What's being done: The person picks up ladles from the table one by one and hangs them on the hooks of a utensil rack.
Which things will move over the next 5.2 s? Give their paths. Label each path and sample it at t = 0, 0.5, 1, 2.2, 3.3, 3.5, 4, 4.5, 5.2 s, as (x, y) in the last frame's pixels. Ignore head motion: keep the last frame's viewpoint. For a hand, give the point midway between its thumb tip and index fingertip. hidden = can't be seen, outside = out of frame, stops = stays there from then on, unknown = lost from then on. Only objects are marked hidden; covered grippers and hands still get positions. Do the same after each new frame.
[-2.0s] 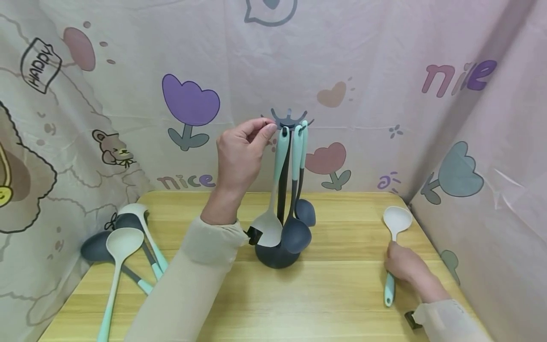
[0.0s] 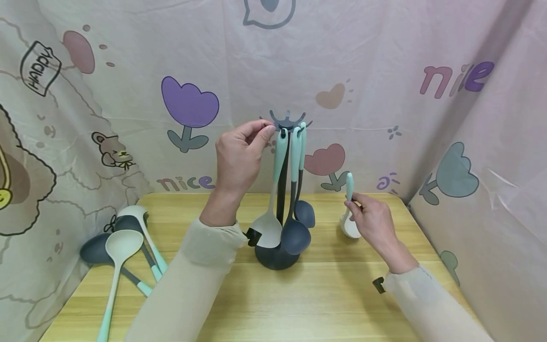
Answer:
white ladle with mint handle: (350, 206) (348, 187) (333, 159) (309, 158) (304, 176) stops
left hand: (269, 126) (268, 126) (268, 126) (268, 126) (269, 126) (268, 126) (266, 128) (265, 129) (233, 161)
right hand: (343, 203) (339, 182) (324, 152) (303, 158) (313, 138) (307, 126) (292, 128) stops

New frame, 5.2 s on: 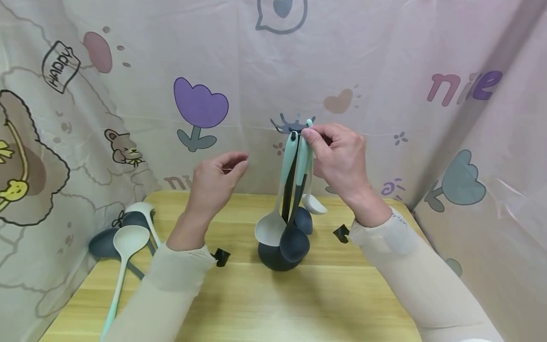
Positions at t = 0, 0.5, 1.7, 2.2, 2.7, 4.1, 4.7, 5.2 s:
white ladle with mint handle: (153, 231) (153, 231) (153, 231) hidden hidden (186, 202) (186, 198) (209, 204)
left hand: (241, 161) (199, 188) unknown

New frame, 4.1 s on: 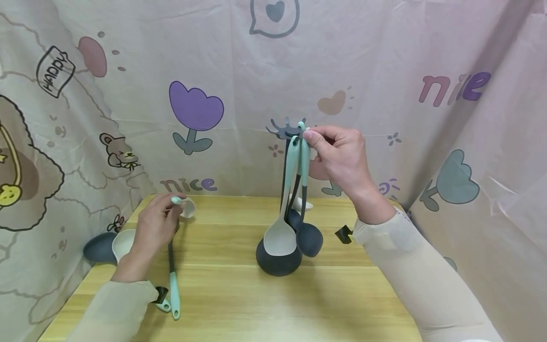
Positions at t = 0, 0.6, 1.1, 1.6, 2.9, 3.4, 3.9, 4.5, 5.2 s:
white ladle with mint handle: (182, 204) (181, 200) (204, 205) (233, 195) (260, 197) (263, 199) (266, 197) (269, 199) (275, 195)
left hand: (175, 202) (172, 195) (189, 181) (226, 171) (267, 170) (269, 172) (272, 173) (274, 173) (278, 174)

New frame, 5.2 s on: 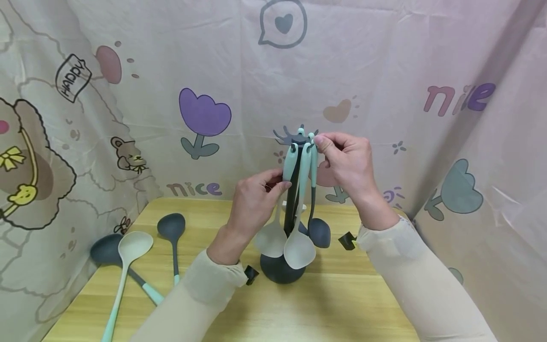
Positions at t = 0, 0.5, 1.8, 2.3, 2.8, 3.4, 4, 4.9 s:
dark gray ladle with mint handle: (175, 259) (175, 259) (175, 259) (180, 257) (184, 256) (189, 244) (198, 227) (223, 204)
left hand: (284, 179) (277, 184) (173, 255) unknown

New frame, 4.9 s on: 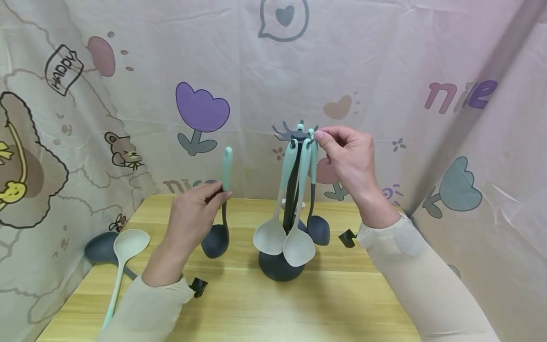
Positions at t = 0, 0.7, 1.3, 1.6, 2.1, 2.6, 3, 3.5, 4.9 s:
dark gray ladle with mint handle: (224, 203) (249, 192) (258, 197) (262, 193) (264, 193) (264, 194) (264, 194) (267, 197) (281, 206)
left hand: (223, 191) (254, 174) (263, 180) (266, 179) (267, 181) (263, 186) (263, 190) (266, 193) (278, 205)

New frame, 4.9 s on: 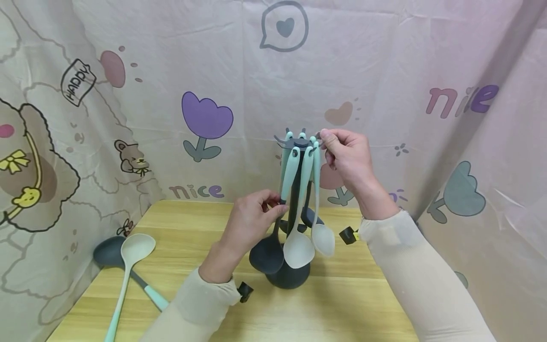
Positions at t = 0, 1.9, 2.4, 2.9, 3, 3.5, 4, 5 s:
white ladle with mint handle: (124, 287) hidden hidden (145, 269) (150, 264) (158, 237) (181, 224) (225, 206)

